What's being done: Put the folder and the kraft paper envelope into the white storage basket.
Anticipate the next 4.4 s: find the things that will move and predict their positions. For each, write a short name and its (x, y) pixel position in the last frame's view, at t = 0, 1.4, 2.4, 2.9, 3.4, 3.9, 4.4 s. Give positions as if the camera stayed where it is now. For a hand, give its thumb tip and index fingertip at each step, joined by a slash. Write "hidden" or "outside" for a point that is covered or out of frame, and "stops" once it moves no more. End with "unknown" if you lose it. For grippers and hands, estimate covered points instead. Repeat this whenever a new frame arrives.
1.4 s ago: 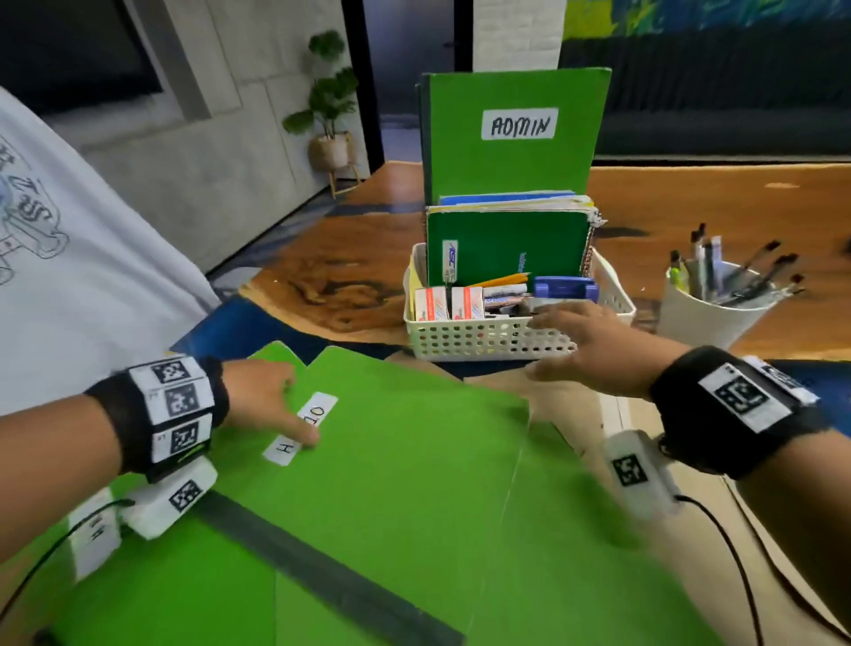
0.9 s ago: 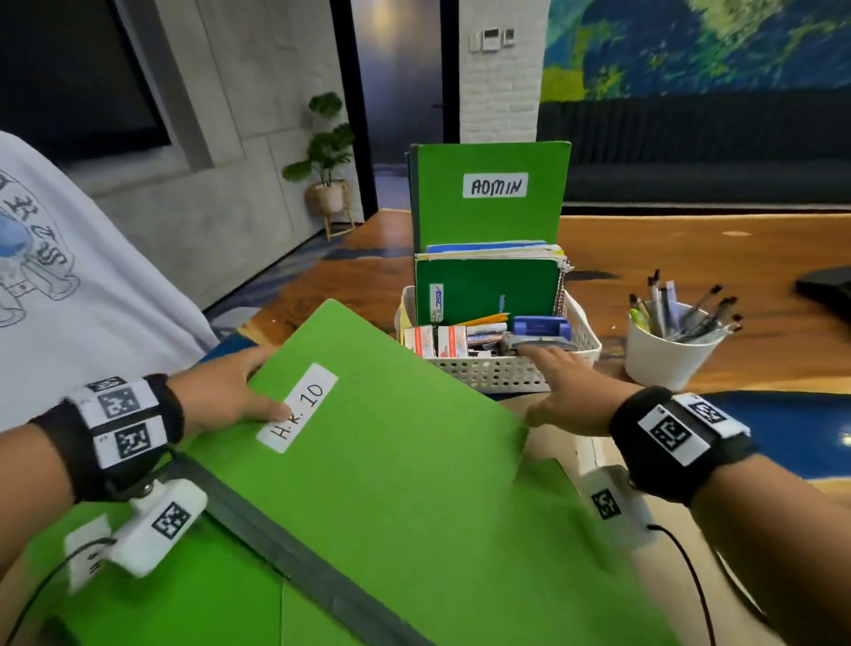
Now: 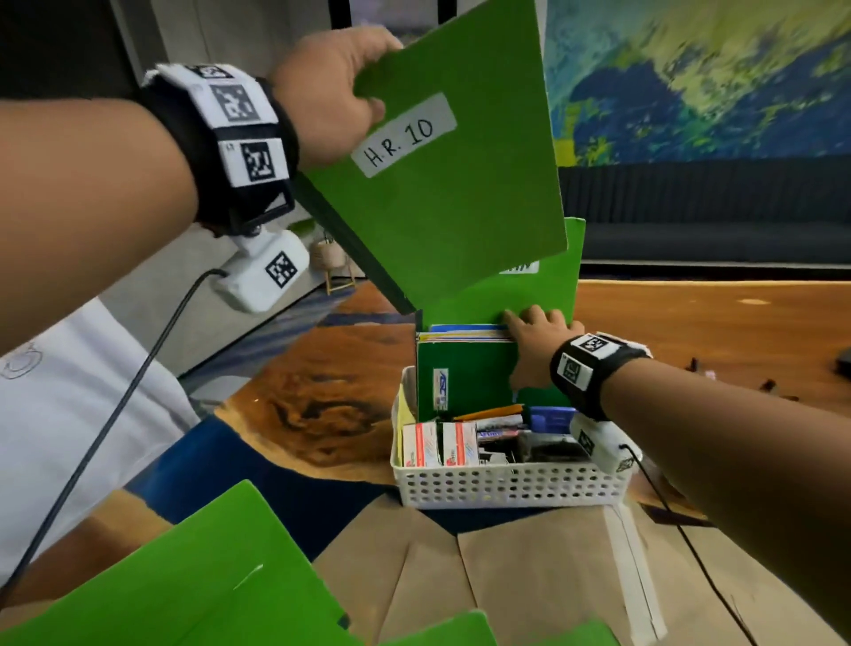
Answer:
green folder labeled H.R. 10: (439, 166) (533, 328) stops
plain green folder: (578, 635) (578, 635) (347, 530) (424, 238) (474, 281) (483, 293) (490, 284)
left hand: (384, 103)/(412, 62) (431, 545)/(419, 513) (297, 454)/(331, 413) (352, 154)/(435, 141) (488, 195)/(525, 206) (507, 253)/(572, 263) (400, 258)/(429, 228)
right hand: (512, 389)/(507, 325) (520, 380)/(517, 342) (526, 385)/(516, 346) (518, 387)/(513, 351) (518, 386)/(510, 362) (522, 388)/(518, 359) (525, 390)/(520, 359)

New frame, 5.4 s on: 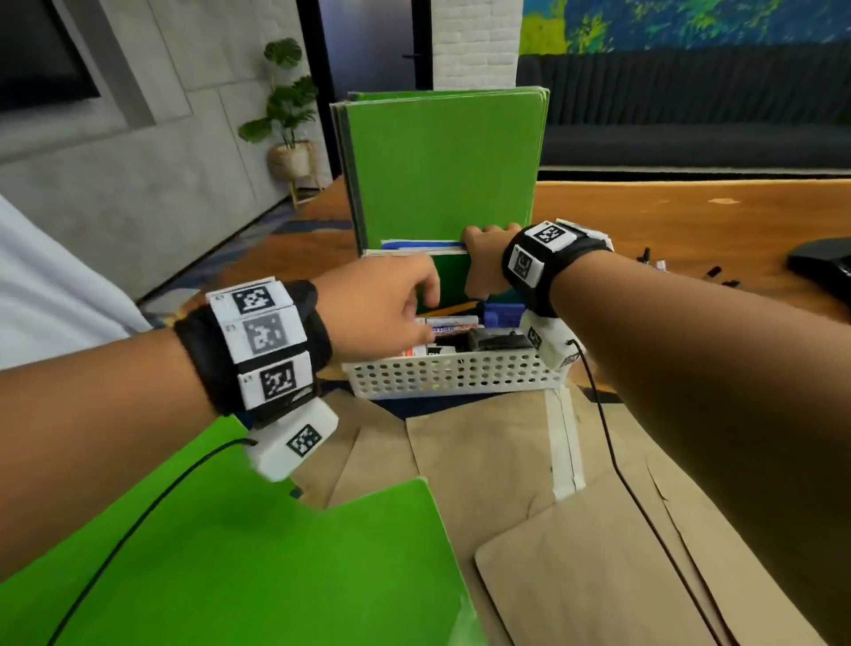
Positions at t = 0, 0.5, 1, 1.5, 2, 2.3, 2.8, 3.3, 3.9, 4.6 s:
plain green folder: (199, 573) (168, 642) (285, 187) (369, 131) (457, 151) (443, 150) (471, 175) (454, 172) (430, 142) (430, 142)
bunch of kraft paper envelopes: (598, 566) (598, 566) (598, 566) (598, 566) (598, 566) (598, 566) (598, 566) (598, 566) (598, 566) outside
left hand: (438, 334)/(434, 302) (259, 594)/(305, 505) (214, 133)/(250, 125) (393, 53)/(452, 74) (447, 124)/outside (406, 103)/(432, 41) (462, 146)/(475, 46) (402, 150)/(426, 78) (419, 452)/(439, 439) (395, 491)/(416, 476)
right hand: (475, 295)/(471, 253) (480, 294)/(476, 247) (461, 288)/(471, 252) (477, 289)/(472, 251) (476, 289)/(470, 255) (478, 288)/(473, 255) (477, 288)/(474, 258) (472, 282)/(472, 258) (544, 406)/(535, 381) (718, 564)/(711, 516)

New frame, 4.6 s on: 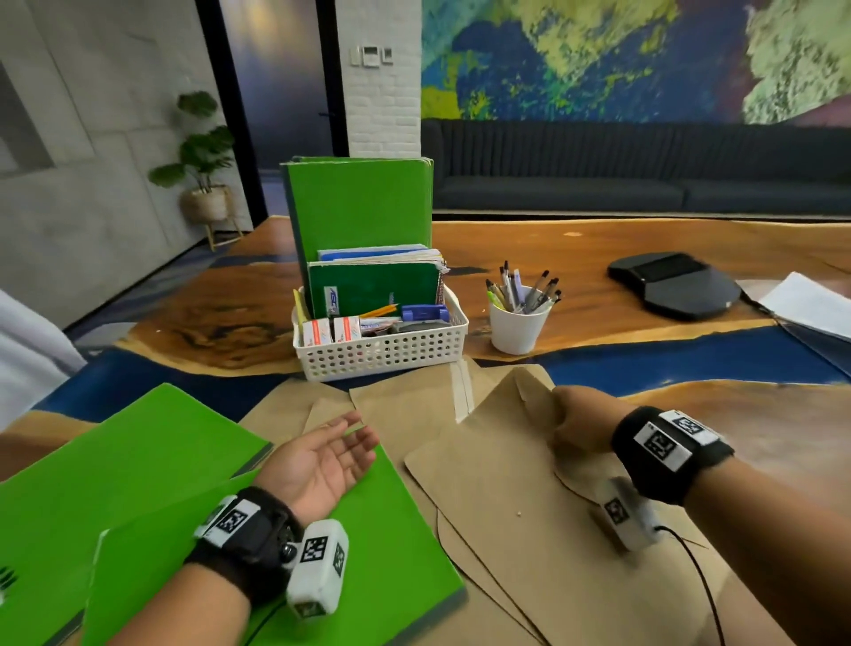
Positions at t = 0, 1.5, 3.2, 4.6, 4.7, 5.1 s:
bunch of kraft paper envelopes: (545, 506) (400, 312) (368, 232) (362, 246) stops
bunch of kraft paper envelopes: (419, 406) (419, 406) (419, 406) (514, 479) (518, 483) (524, 479)
left hand: (346, 424)/(360, 415) (329, 351)/(325, 318) (305, 260)/(307, 263) (364, 397)/(361, 400) (352, 395)/(348, 396) (329, 403)/(339, 401)
right hand: (549, 438)/(548, 417) (473, 325)/(467, 281) (374, 262)/(404, 243) (440, 460)/(428, 426) (442, 464)/(435, 438) (517, 385)/(522, 376)

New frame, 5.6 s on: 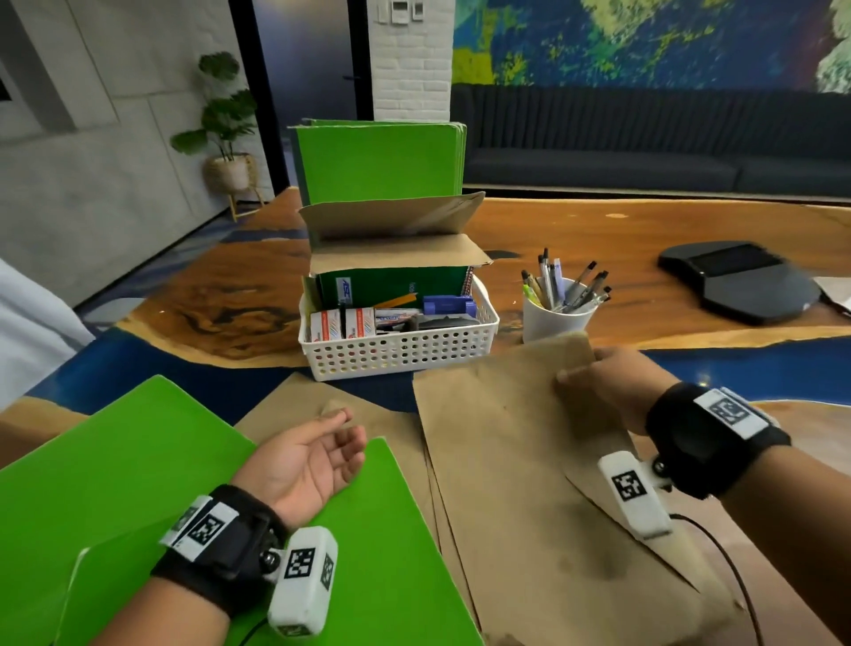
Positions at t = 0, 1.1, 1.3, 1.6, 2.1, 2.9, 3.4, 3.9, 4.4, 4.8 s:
plain green folder: (326, 559) (326, 559) (326, 559) (326, 559) (326, 559) (326, 559) (326, 559) (326, 559) (326, 559) (302, 552)
bunch of kraft paper envelopes: (545, 493) (530, 317) (529, 359) (515, 372) (516, 328) (378, 85) (391, 139) (401, 189) (393, 224) (393, 224)
left hand: (344, 417)/(354, 411) (343, 470)/(360, 444) (361, 421)/(340, 391) (401, 387)/(359, 366) (355, 401)/(351, 401) (270, 121)/(288, 118) (305, 151)/(315, 153) (337, 223)/(327, 236) (294, 251)/(283, 263) (269, 526)/(280, 464)
right hand: (560, 378)/(556, 371) (634, 269)/(629, 254) (618, 290)/(620, 280) (595, 298)/(593, 279) (618, 277)/(618, 257) (483, 12)/outside (477, 128)/(470, 128) (469, 196)/(468, 201) (469, 187)/(488, 177) (418, 396)/(424, 392)

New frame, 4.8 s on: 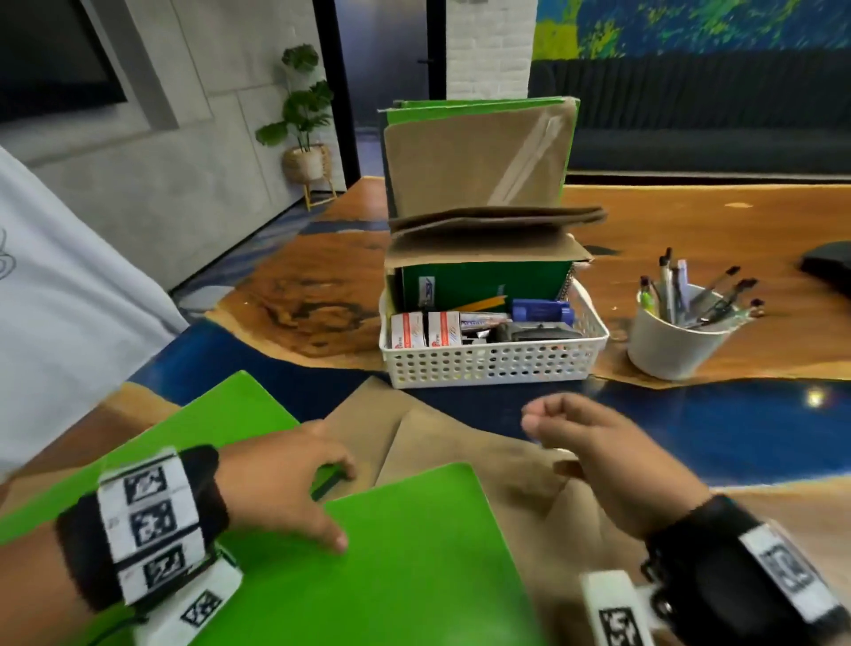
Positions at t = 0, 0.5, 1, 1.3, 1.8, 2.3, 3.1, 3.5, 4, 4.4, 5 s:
plain green folder: (372, 566) (416, 577) (509, 390) (410, 219) outside outside (468, 92) (495, 105) (478, 102) (463, 99) (463, 99)
green folder labeled H.R.: (199, 433) (199, 433) (199, 433) (199, 433) (199, 433) (199, 433) (199, 433) (199, 433) (199, 433) (199, 433) (184, 458)
bunch of kraft paper envelopes: (492, 217) (492, 217) (492, 217) (491, 202) (490, 180) (478, 179) (483, 195) (485, 191) (478, 186) (462, 191) (465, 192)
left hand: (349, 558)/(358, 482) (373, 549)/(382, 476) (344, 389)/(326, 327) (259, 282)/(270, 237) outside (167, 28)/(157, 16) (387, 129)/(450, 85) (475, 119)/(479, 128) (450, 126)/(445, 130) (319, 274)/(330, 259) (288, 387)/(297, 351)
right hand: (518, 426)/(524, 420) (517, 493)/(512, 442) (684, 323)/(686, 284) (605, 285)/(607, 255) (538, 243)/(533, 191) (527, 209)/(591, 153) (543, 203)/(573, 186) (558, 182)/(561, 154) (545, 168)/(560, 180) (509, 183)/(502, 111) (495, 205)/(507, 134)

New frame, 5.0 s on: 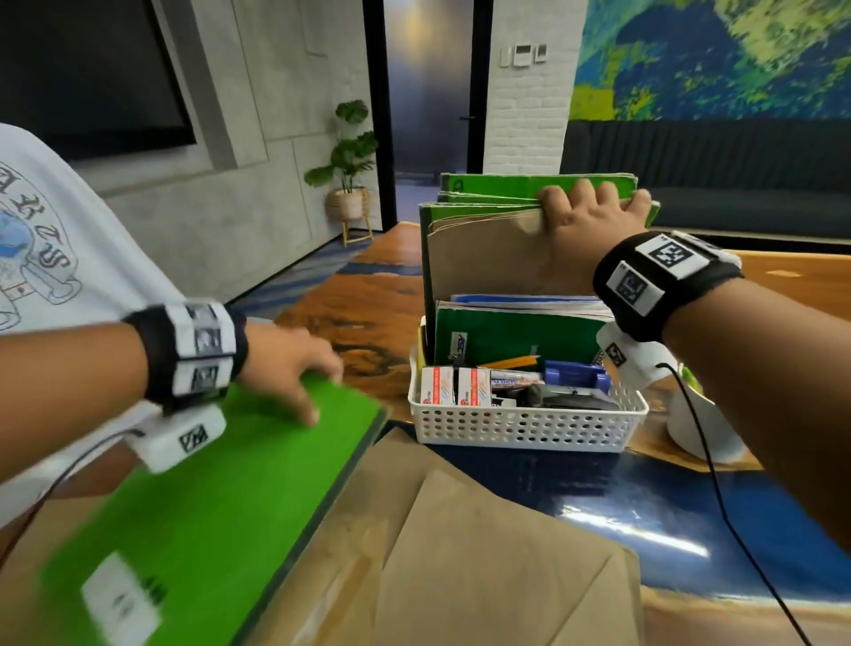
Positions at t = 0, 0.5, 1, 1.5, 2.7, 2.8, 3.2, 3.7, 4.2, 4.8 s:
green folder labeled H.R.: (213, 513) (411, 225) (416, 258) (285, 87) (488, 191) stops
bunch of kraft paper envelopes: (505, 256) (585, 263) (571, 282) (514, 255) (498, 248) (498, 246) (499, 244) (517, 251) (533, 274) (533, 274)
taped kraft paper envelope: (319, 586) (319, 586) (319, 586) (319, 586) (319, 586) (319, 586) (319, 586) outside outside outside
kraft paper envelope: (505, 573) (505, 573) (505, 573) (505, 573) (505, 573) (505, 573) (505, 573) (505, 573) (505, 573) outside
left hand: (316, 437)/(328, 399) (299, 215)/(318, 196) (344, 305)/(289, 219) (241, 146)/(230, 136) (421, 292)/(431, 299) (410, 321)/(399, 332) (394, 546)/(376, 459) (322, 562)/(348, 487) (375, 525)/(375, 498) (471, 536)/(458, 440)
right hand: (534, 269)/(549, 203) (539, 183)/(564, 198) (523, 226)/(541, 198) (525, 200)/(541, 219) (531, 224)/(542, 181) (538, 219)/(544, 187) (544, 227)/(548, 190) (540, 231)/(561, 158) (594, 534)/(610, 476) (654, 587)/(678, 530)

